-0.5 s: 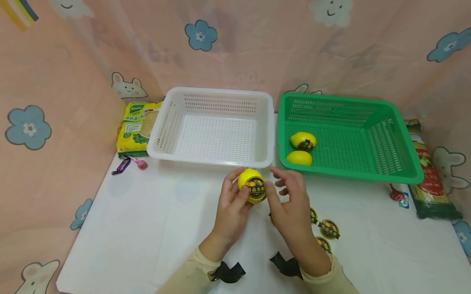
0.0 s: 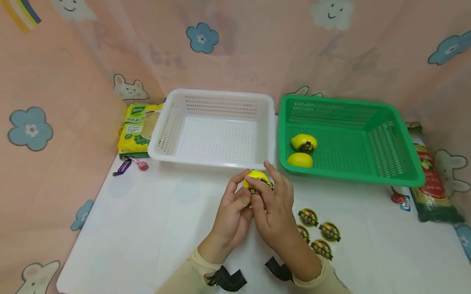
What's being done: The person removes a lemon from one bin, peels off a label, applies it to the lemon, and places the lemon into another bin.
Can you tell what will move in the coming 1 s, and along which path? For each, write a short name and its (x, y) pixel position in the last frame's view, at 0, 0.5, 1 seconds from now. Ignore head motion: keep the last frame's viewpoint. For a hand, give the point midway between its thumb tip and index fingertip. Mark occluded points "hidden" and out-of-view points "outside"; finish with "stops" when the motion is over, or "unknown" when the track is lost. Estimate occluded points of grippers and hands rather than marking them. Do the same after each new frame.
yellow lemon with sticker: (258, 185) (256, 189) (275, 185)
left hand: (256, 179) (257, 183) (266, 177)
right hand: (257, 186) (259, 184) (279, 179)

